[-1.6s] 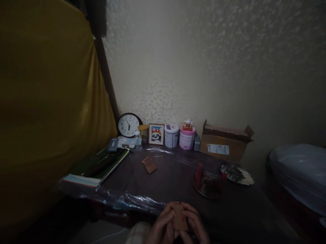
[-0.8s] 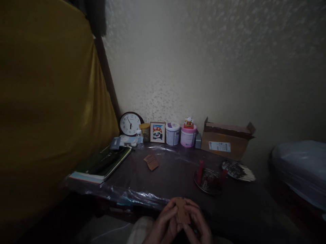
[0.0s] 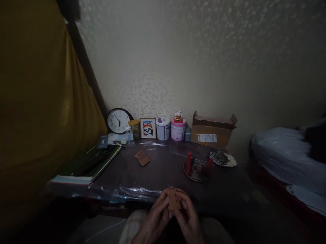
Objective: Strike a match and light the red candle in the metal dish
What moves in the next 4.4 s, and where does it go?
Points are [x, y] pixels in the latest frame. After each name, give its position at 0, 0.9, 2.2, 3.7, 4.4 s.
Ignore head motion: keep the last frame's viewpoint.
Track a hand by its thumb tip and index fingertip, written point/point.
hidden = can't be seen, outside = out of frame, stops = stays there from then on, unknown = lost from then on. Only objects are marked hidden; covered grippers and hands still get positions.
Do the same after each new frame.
small brown matchbox: [173, 200] [174, 198] [175, 214] [172, 214] [171, 216]
left hand: [169, 197]/[172, 190] [169, 196]/[173, 187] [172, 206]/[180, 201] [168, 207]/[177, 203] [168, 207]/[177, 201]
right hand: [175, 207]/[174, 195] [175, 205]/[175, 195] [182, 200]/[182, 204] [180, 205]/[179, 209] [186, 200]/[184, 206]

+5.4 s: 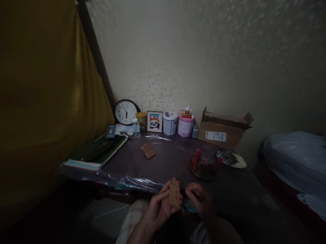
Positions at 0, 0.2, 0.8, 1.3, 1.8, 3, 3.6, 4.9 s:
small brown matchbox: [175, 194] [174, 192] [173, 187] [174, 188] [174, 188] [176, 189] [177, 189] [179, 191]
left hand: [170, 191]/[174, 179] [170, 189]/[173, 179] [168, 185]/[170, 177] [170, 185]/[172, 182] [169, 185]/[171, 180] [173, 188]/[173, 180] [173, 189]/[173, 184] [177, 195]/[178, 188]
right hand: [186, 190]/[188, 193] [187, 190]/[188, 192] [181, 195]/[180, 199] [182, 196]/[180, 199] [182, 196]/[181, 199] [183, 194]/[182, 198] [188, 190]/[188, 194] [190, 188]/[187, 187]

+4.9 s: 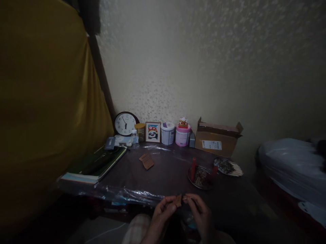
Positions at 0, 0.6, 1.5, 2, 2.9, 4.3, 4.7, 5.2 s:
small brown matchbox: [177, 201] [179, 202] [177, 200] [178, 200] [177, 199] [171, 209] [173, 199] [175, 198]
wooden matchstick: [184, 198] [186, 198] [184, 198] [184, 200] [184, 199] hidden [178, 199] [181, 199]
left hand: [174, 205]/[176, 199] [176, 208]/[177, 199] [174, 203]/[174, 199] [173, 202]/[174, 200] [173, 202]/[173, 198] [168, 212]/[170, 210] [170, 206]/[170, 202] [171, 205]/[170, 200]
right hand: [187, 198]/[184, 198] [189, 197]/[187, 195] [187, 199]/[184, 197] [187, 198]/[184, 200] [188, 198]/[185, 199] [182, 213]/[177, 208] [185, 204]/[180, 202] [186, 203]/[183, 201]

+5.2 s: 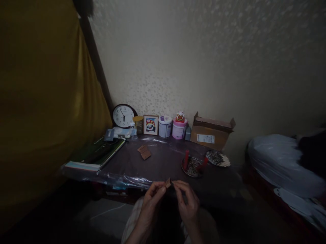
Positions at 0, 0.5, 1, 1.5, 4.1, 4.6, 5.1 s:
small brown matchbox: [168, 183] [168, 183] [167, 184] [168, 184] [159, 186] stops
left hand: [164, 188]/[163, 185] [164, 188]/[164, 184] [164, 188]/[163, 185] [164, 188]/[164, 185] [155, 189]/[157, 185] [155, 190]/[156, 186] [157, 190]/[157, 187]

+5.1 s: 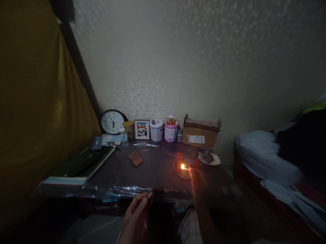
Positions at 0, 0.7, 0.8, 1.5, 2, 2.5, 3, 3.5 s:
wooden matchstick: hidden [188, 164] [188, 164] [189, 158] [187, 156] [187, 154] [184, 152] [183, 153]

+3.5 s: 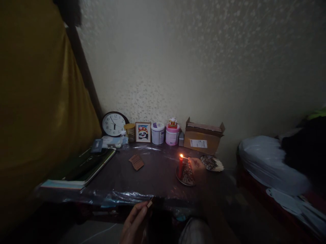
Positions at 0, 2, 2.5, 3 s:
wooden matchstick: [185, 158] [189, 156] [192, 159] hidden
left hand: [147, 207]/[148, 204] [147, 208]/[149, 206] [142, 209]/[144, 205] [141, 210]/[143, 205]
right hand: [189, 158]/[189, 161] [197, 155]/[197, 152] [193, 160]/[189, 164] unknown

